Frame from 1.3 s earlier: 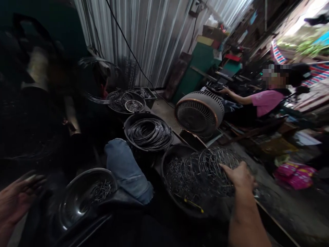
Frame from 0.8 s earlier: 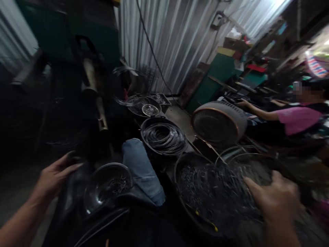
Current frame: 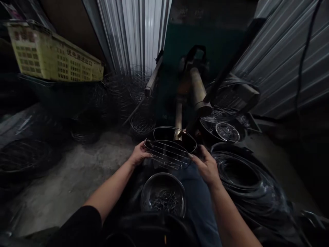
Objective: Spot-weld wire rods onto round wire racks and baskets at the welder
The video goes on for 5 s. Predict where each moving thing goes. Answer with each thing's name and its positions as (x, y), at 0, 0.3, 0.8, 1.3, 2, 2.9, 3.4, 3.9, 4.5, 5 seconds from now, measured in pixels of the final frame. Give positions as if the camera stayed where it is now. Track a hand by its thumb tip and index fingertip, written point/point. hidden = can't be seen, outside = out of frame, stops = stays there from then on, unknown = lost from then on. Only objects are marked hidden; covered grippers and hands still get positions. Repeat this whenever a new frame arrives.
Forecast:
round wire rack: (170, 150) (174, 143) (179, 146) (183, 132) (181, 129) (180, 129) (180, 131) (179, 129) (180, 128) (177, 127)
short wire rod: hidden hidden hidden hidden hidden (175, 193) (197, 191) (203, 201) (202, 199) (199, 189)
left hand: (152, 157)/(150, 142) (156, 149)/(155, 140) (159, 138)/(156, 136) (167, 128)/(156, 121) (167, 130)/(158, 127) (167, 131)/(154, 126) (167, 132)/(155, 127) (166, 132)/(155, 126) (167, 129)/(158, 129) (165, 129)/(155, 130)
right hand: (191, 153)/(196, 145) (193, 144)/(195, 142) (202, 140)/(205, 140) (206, 122)/(204, 122) (162, 196)/(158, 194) (171, 195)/(172, 187) (196, 193)/(194, 189) (200, 198)/(204, 195) (199, 193)/(204, 195) (198, 184)/(199, 182)

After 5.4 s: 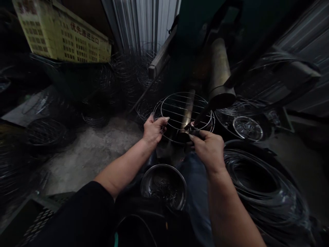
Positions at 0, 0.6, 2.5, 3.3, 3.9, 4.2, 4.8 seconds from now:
short wire rod: (190, 132) (188, 137) (185, 151) (183, 151) (191, 131) stops
left hand: (170, 117)/(159, 116) (171, 114)/(161, 113) (170, 108)/(155, 104) (170, 112)/(162, 109) (173, 111)/(163, 111) stops
right hand: (189, 134)/(189, 135) (188, 137)/(190, 139) (185, 150)/(192, 148) (183, 156)/(187, 154) (191, 133)/(193, 133) stops

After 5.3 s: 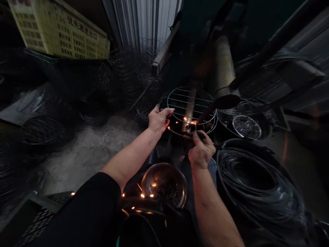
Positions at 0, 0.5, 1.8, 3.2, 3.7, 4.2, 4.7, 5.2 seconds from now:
left hand: (175, 109)/(165, 106) (177, 126)/(172, 122) (195, 140)/(188, 125) (188, 135)/(183, 125) (192, 135)/(183, 125) (191, 135)/(186, 127) (189, 134)/(187, 130) (185, 131)/(189, 130)
right hand: (197, 131)/(199, 133) (193, 140)/(194, 136) (197, 139)/(198, 139) (190, 152)/(188, 145) (199, 136)/(196, 134) (199, 134)/(196, 135) (192, 136)/(192, 133) (194, 136)/(194, 133)

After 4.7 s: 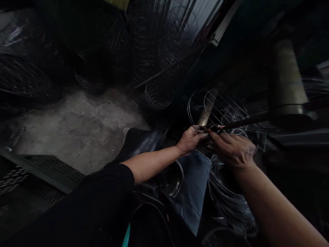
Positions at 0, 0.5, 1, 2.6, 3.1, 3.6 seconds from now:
round wire rack: (218, 113) (221, 115) (223, 117) (207, 116) (213, 111) (214, 115)
left hand: (211, 135)/(204, 129) (207, 131)/(206, 130) (208, 111)/(203, 115) (201, 110)/(190, 109) (204, 113)/(186, 110) (197, 110)/(185, 113)
right hand: (211, 137)/(209, 134) (210, 137)/(209, 134) (209, 133)/(208, 133) (218, 139)/(213, 136) (214, 138)/(209, 135) (211, 141)/(208, 139)

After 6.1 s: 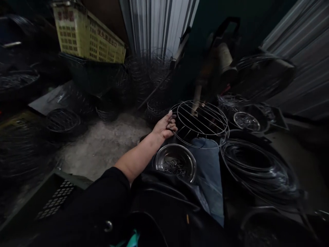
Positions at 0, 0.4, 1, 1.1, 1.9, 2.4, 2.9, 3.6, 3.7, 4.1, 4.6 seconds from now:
round wire rack: (199, 123) (201, 124) (195, 123) (195, 123) (191, 118) (191, 118) (192, 119) (193, 117) (192, 117) (201, 128) (205, 127)
yellow and black pliers: hidden (236, 201) (207, 163) (208, 168) (199, 158) (198, 163) (201, 167) (192, 163) (192, 163) (226, 182) outside
left hand: (172, 110)/(174, 116) (183, 107)/(182, 113) (190, 105)/(184, 112) (190, 106)/(185, 113) (191, 106)/(185, 112) (189, 106)/(183, 112) (189, 107)/(186, 112) (188, 110)/(185, 113) (188, 109)/(185, 112) (182, 108)/(181, 108) unknown

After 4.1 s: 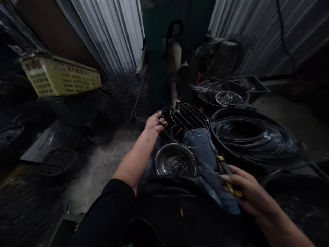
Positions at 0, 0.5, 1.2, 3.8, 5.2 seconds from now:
round wire rack: (186, 124) (190, 122) (195, 120) (177, 103) (175, 98)
yellow and black pliers: (223, 168) outside hidden hidden hidden
right hand: (221, 178)/(220, 176) outside (219, 135)/(219, 135) unknown

